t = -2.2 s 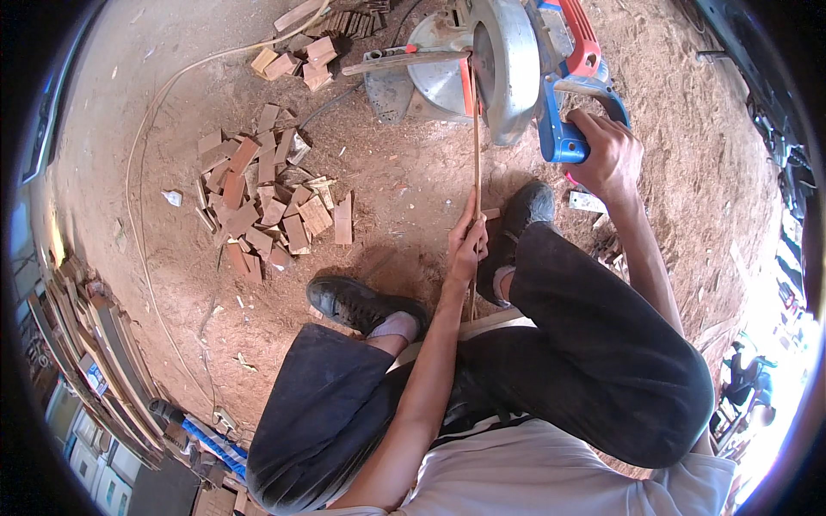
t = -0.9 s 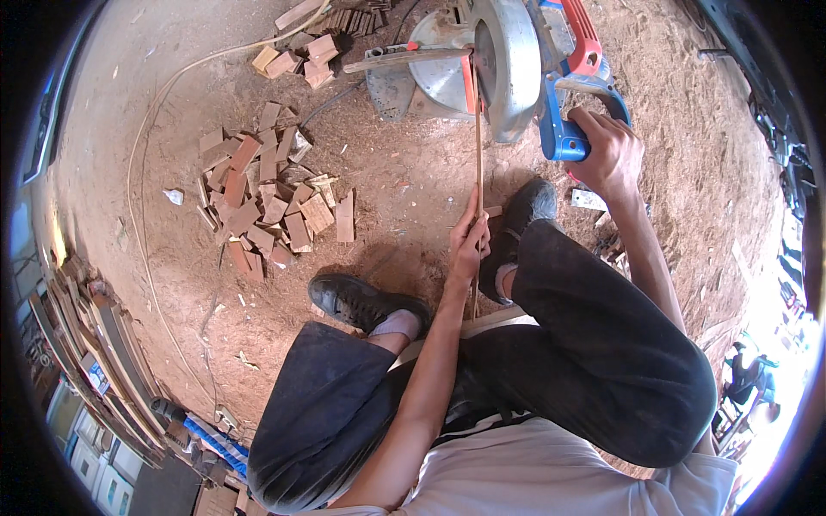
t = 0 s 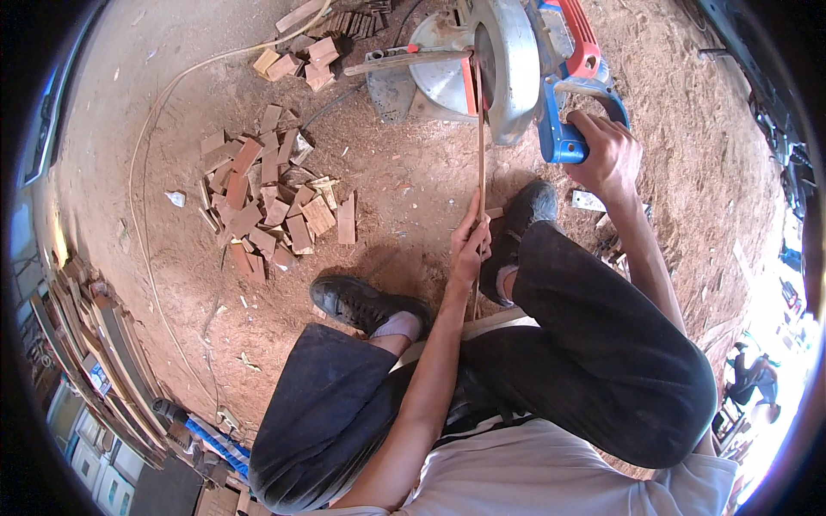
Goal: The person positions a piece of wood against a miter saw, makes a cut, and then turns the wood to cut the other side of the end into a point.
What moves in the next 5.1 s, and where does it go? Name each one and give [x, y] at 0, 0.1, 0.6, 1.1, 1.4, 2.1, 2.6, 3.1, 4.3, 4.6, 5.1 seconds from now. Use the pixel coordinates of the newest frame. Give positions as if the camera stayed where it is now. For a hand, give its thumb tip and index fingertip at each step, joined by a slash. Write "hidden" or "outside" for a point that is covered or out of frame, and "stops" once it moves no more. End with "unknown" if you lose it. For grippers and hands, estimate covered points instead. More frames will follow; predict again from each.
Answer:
pointed wooden slat: [481, 186] [485, 182] [473, 188] [451, 201] [453, 200] [421, 168] [413, 165] [415, 175] [418, 183] [419, 178] [417, 176]
miter saw with blue handle: [530, 64] [531, 65] [529, 63] [528, 60] [535, 57] [540, 45] [539, 45] [539, 45] [542, 51] [537, 56] [533, 60]
left hand: [486, 221]/[476, 191] [490, 220]/[478, 186] [481, 223]/[468, 190] [438, 222]/[467, 228] [435, 224]/[467, 237] [398, 243]/[441, 234] [390, 255]/[428, 248] [415, 277]/[403, 216] [423, 213]/[404, 175] [422, 205]/[404, 170] [419, 200]/[403, 167]
right hand: [569, 141]/[572, 122] [568, 140]/[573, 123] [569, 139]/[571, 121] [573, 141]/[575, 122] [580, 140]/[584, 116] [588, 121]/[596, 94] [589, 122]/[597, 96] [589, 124]/[597, 94] [585, 128]/[594, 106] [580, 137]/[584, 113] [573, 140]/[578, 123]

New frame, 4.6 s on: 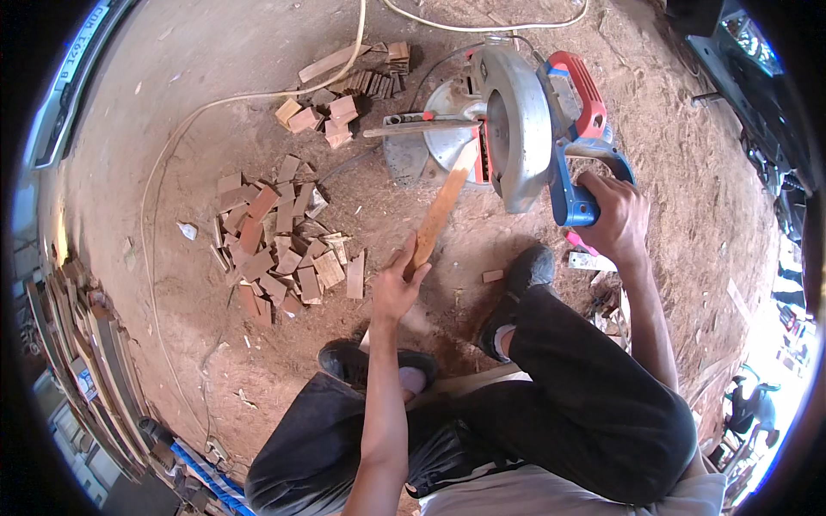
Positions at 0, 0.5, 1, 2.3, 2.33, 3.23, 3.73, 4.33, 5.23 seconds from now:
right hand: [577, 207]/[582, 185] [571, 209]/[576, 194] [568, 213]/[573, 197] [564, 214]/[568, 202] stops

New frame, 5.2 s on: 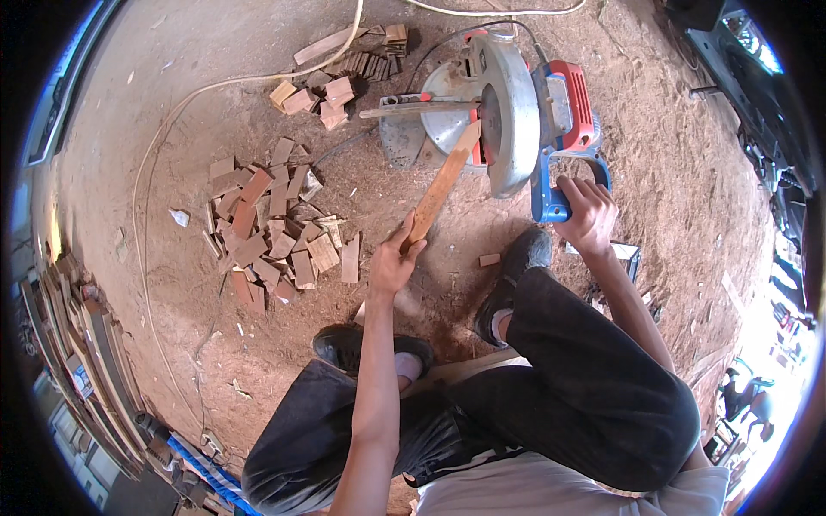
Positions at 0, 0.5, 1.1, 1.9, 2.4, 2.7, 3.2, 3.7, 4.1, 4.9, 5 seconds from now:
left hand: [423, 242]/[410, 211] [422, 242]/[409, 211] [425, 242]/[411, 212] [421, 246]/[408, 214] [409, 249]/[406, 224] [406, 244]/[409, 228] [418, 237]/[426, 248] [419, 235]/[422, 236] stops
right hand: [557, 195]/[562, 186] [554, 196]/[560, 186] [553, 194]/[558, 187] [555, 196]/[562, 185] [565, 202]/[568, 182] [568, 195]/[574, 177] [573, 193]/[578, 174] [566, 197]/[571, 179] [556, 196]/[567, 185] stops

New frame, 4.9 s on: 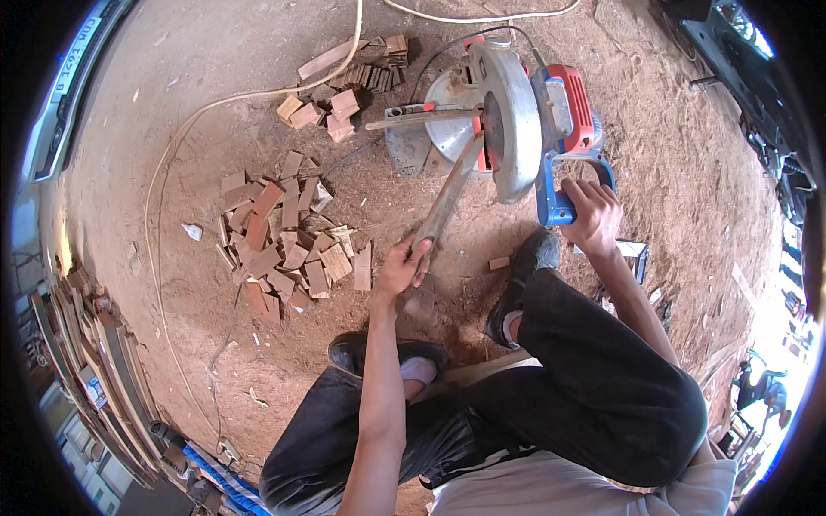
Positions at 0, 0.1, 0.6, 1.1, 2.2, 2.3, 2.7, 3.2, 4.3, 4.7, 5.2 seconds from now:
pointed wooden slat: [431, 227] [432, 227] [432, 227] [430, 227] [430, 228] [430, 228] [431, 228] [428, 228] [414, 221] [421, 225] [454, 250]
left hand: [429, 241]/[433, 243] [429, 241]/[434, 244] [429, 240]/[433, 244] [429, 240]/[433, 243] [429, 240]/[432, 244] [429, 240]/[433, 244] [429, 240]/[433, 244] [428, 240]/[433, 243] [400, 237]/[410, 249] [411, 243]/[415, 255] [443, 248]/[451, 252]
right hand: [561, 199]/[568, 191] [562, 199]/[568, 190] [560, 197]/[567, 192] [562, 197]/[569, 188] [561, 197]/[568, 188] [561, 197]/[567, 189] [560, 196]/[567, 190] [559, 199]/[564, 192] [573, 202]/[576, 178] [581, 189]/[585, 164] [578, 186]/[584, 163]

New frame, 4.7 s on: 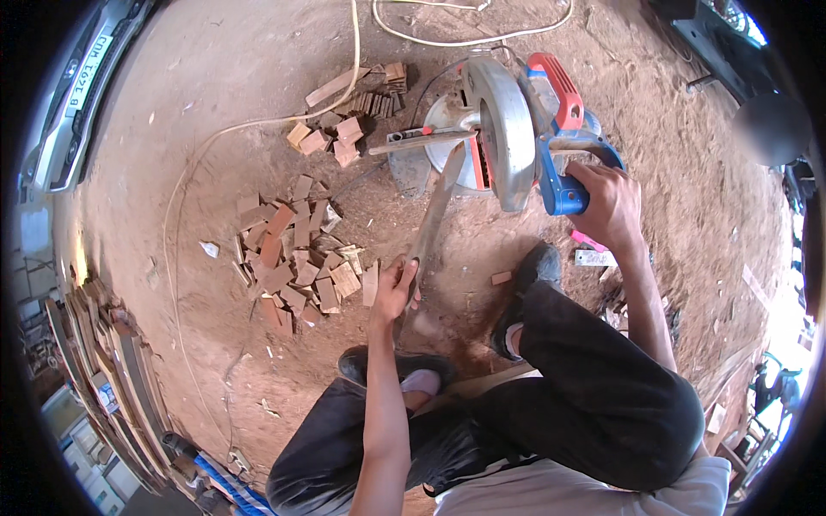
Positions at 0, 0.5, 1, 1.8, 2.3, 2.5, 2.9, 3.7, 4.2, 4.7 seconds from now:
pointed wooden slat: [425, 243] [457, 266] [482, 259] [496, 247] [496, 248] [499, 248] [498, 248] [453, 273] [344, 246] [334, 188]
miter saw with blue handle: [527, 133] [526, 128] [531, 128] [533, 128] [532, 131] [536, 130] [533, 134] [544, 128] [529, 133] [529, 131]
left hand: [414, 260]/[419, 272] [446, 264]/[455, 269] [472, 263]/[487, 278] [489, 261]/[503, 274] [487, 259]/[503, 275] [489, 259]/[505, 275] [489, 258]/[505, 274] [453, 290]/[455, 284] [331, 268]/[331, 259] [324, 197]/[339, 182]

